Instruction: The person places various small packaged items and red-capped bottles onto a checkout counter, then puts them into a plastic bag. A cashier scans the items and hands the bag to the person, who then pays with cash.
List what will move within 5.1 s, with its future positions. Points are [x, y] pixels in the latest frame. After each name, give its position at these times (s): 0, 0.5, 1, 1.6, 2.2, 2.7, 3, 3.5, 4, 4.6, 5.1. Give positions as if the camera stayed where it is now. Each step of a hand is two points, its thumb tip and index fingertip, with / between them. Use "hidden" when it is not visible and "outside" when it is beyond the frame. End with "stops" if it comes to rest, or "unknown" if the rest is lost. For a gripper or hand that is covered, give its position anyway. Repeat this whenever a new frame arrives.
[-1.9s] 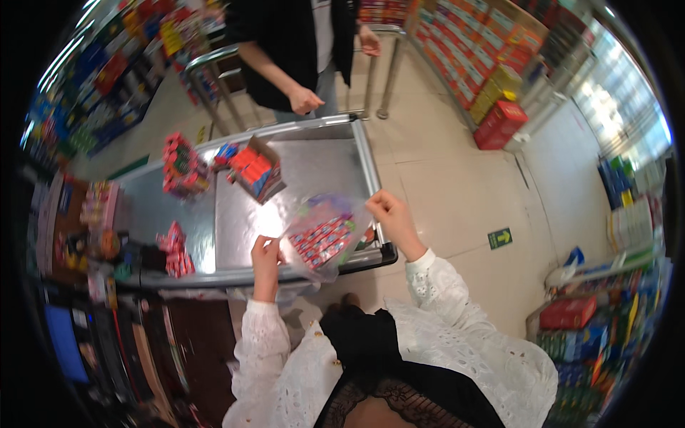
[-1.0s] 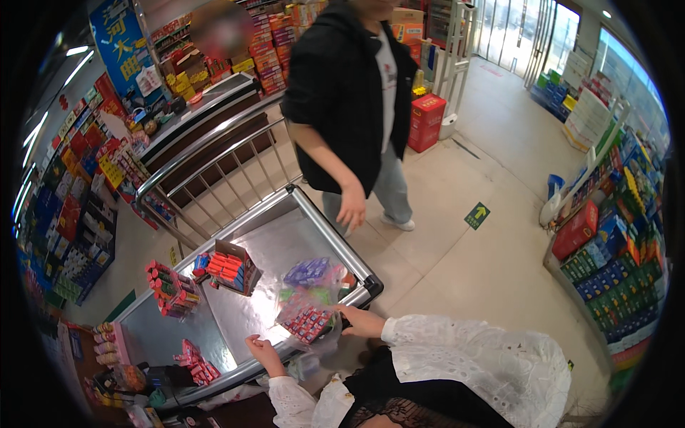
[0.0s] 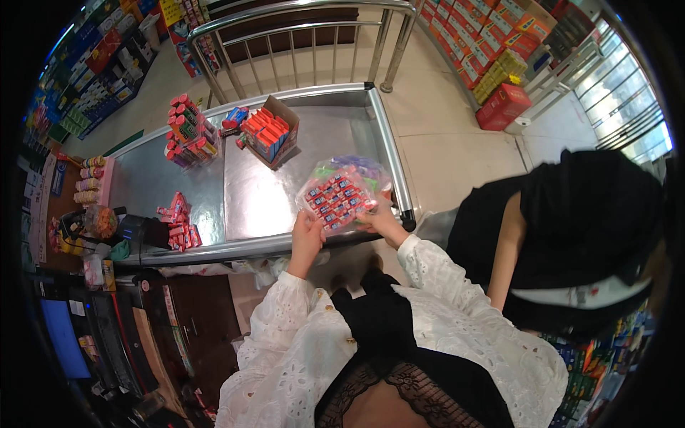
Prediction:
small clear bag of candy packs: [342, 196] [355, 161] [356, 155] [362, 167] [373, 171] [356, 171] [359, 164] [361, 171] [352, 171] [362, 156] [346, 118]
left hand: [319, 219]/[316, 219] [317, 145]/[314, 146] [337, 157]/[301, 137] [319, 151]/[328, 158] [327, 165]/[343, 170] [307, 221]/[303, 216] [319, 225]/[317, 220] [360, 170]/[356, 165] [362, 172]/[356, 164] [365, 247]/[358, 243] [340, 255]/[333, 252]
right hand: [358, 213]/[366, 197] [382, 166]/[386, 155] [400, 140]/[401, 141] [365, 134]/[369, 137] [368, 152]/[368, 146] [354, 125]/[360, 129] [370, 122]/[370, 125] [363, 161]/[351, 136] [357, 173]/[349, 164] [335, 134]/[336, 150] [320, 60]/[318, 80]

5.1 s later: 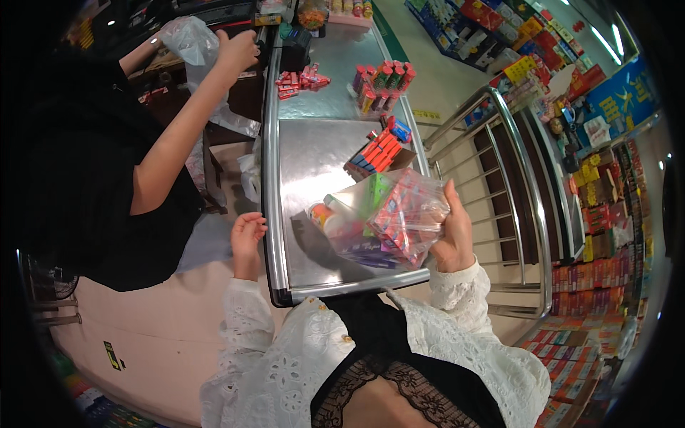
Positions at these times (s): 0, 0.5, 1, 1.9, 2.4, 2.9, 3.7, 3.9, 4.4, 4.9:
small clear bag of candy packs: [385, 219] [354, 241] [351, 243] [353, 246] [360, 246] [396, 238] [312, 197] [311, 196] [351, 195] [344, 229]
large clear plastic shopping bag: [198, 59] [198, 59] [198, 59] [198, 59] [198, 59] [309, 125] [300, 211] [313, 198] [336, 180] [323, 191]
left hand: [252, 220]/[256, 214] [255, 218]/[259, 212] [266, 191]/[266, 186] [287, 203]/[273, 191] [300, 196]/[291, 189] [332, 159]/[328, 138] [364, 249]/[358, 237] [379, 256]/[373, 245] [407, 276]/[405, 256] [372, 237]/[368, 214]
right hand: [448, 183]/[426, 186] [390, 201]/[375, 208] [383, 207]/[371, 212] [386, 212]/[373, 214] [390, 222]/[377, 221] [432, 205]/[414, 204] [346, 152]/[331, 156] [341, 140]/[323, 148] [390, 176]/[373, 179] [401, 195]/[398, 196]

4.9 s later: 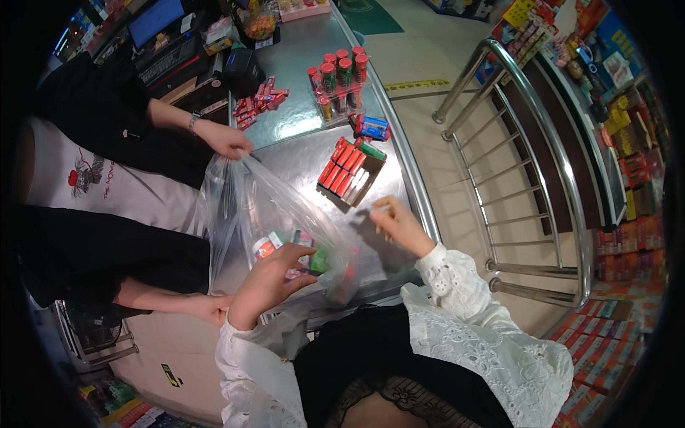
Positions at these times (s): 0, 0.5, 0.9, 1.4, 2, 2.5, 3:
large clear plastic shopping bag: [278, 235] [263, 250] [208, 216] [253, 281] [280, 286] [288, 253] [282, 224]
open cardboard box of red candy packets: [350, 173] [364, 152] [278, 248] [294, 212] [281, 208] [262, 223] [275, 220]
bunch of blue and green candy tubes: [370, 129] [370, 129] [370, 129] [370, 129] [370, 129] [370, 129] [353, 136]
left hand: [318, 289]/[315, 262] [341, 304]/[345, 298] [318, 332]/[317, 326] [295, 330]/[297, 328] [268, 305]/[261, 308] [308, 307]/[288, 318] [305, 304]/[286, 304]
right hand: [370, 218]/[374, 215] [406, 162]/[401, 157] [331, 223]/[315, 208] [317, 181]/[302, 175] [307, 202]/[298, 195] [271, 188]/[269, 178] [353, 165]/[359, 115]

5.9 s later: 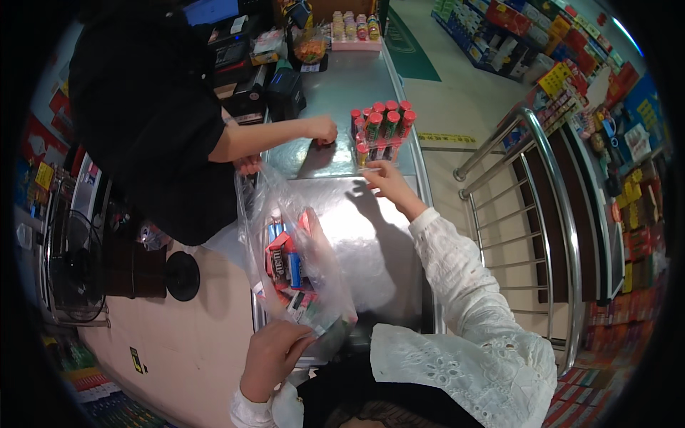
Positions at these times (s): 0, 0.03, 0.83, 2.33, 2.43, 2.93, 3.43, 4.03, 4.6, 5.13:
large clear plastic shopping bag: [294, 267] [295, 265] [289, 267] [283, 263] [289, 272] [295, 268] [299, 262] [292, 279] [290, 272] [293, 249]
clear tray of green red-capped tubes: [387, 122] [387, 122] [381, 128] [380, 137] [373, 147] [278, 274] [311, 296] hidden hidden hidden
left hand: [312, 339]/[308, 332] [313, 339]/[309, 331] [320, 325]/[317, 318] [309, 331]/[300, 318] [300, 336]/[294, 324] [316, 350]/[317, 345] [326, 348]/[327, 343] [298, 343]/[297, 333] [314, 311]/[307, 308] [340, 295]/[335, 287]
right hand: [362, 172]/[367, 166] [367, 167]/[370, 164] [382, 163]/[396, 158] [408, 140]/[403, 144] [402, 145]/[397, 151] [304, 228]/[303, 236] [313, 263]/[311, 259] [404, 157]/[399, 157] [389, 138]/[390, 139] [383, 131]/[382, 134]

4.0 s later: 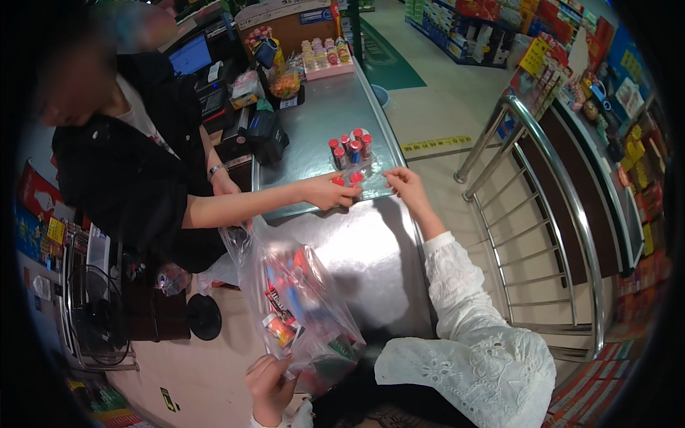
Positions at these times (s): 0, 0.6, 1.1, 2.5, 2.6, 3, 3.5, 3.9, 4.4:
large clear plastic shopping bag: [300, 310] [297, 304] [297, 282] [302, 315] [302, 315] [302, 315] [302, 315] [302, 315] [309, 312]
clear tray of multicolored red-capped tubes: [351, 150] [349, 152] [360, 151] [350, 154] [350, 154] [348, 154] [351, 163] [367, 166] [317, 259]
keys on a yellow cord: hidden hidden [224, 378] [212, 395] [214, 394] [243, 374] [261, 364] [249, 411] [303, 369]
left hand: [296, 371]/[292, 362] [306, 341]/[300, 339] [330, 324]/[324, 317] [217, 391]/[210, 393] [219, 390]/[216, 394] [233, 374]/[232, 372] [258, 361]/[250, 356] [262, 427]/[245, 381] [311, 374]/[299, 348]
right hand: [384, 179]/[380, 178] [375, 158]/[378, 159] [370, 151]/[371, 154] [357, 168]/[364, 146] [357, 168]/[362, 146] [364, 178]/[362, 149] [366, 183]/[366, 157] [381, 195]/[378, 170] [344, 288]/[315, 248]

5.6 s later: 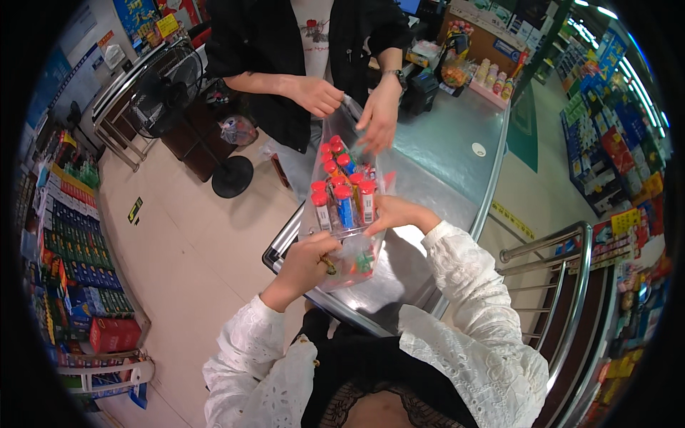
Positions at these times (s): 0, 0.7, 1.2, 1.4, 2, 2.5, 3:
large clear plastic shopping bag: [345, 209] [363, 206] stops
clear tray of multicolored red-capped tubes: [344, 207] [306, 215] hidden hidden hidden hidden hidden
keys on a yellow cord: [327, 264] [223, 277] [234, 254] [237, 242] [236, 239] [263, 232] [262, 239]
left hand: [327, 254]/[333, 248] [209, 278]/[210, 273] [202, 259]/[203, 254] [208, 242]/[210, 235] [208, 231]/[216, 235] [267, 236]/[267, 235] [257, 238]/[261, 241]
right hand: [369, 234]/[359, 204] [383, 218]/[381, 225] [263, 241]/[258, 225] [280, 229]/[281, 222] [274, 231]/[278, 230] [269, 231]/[275, 233] [268, 237]/[275, 238]

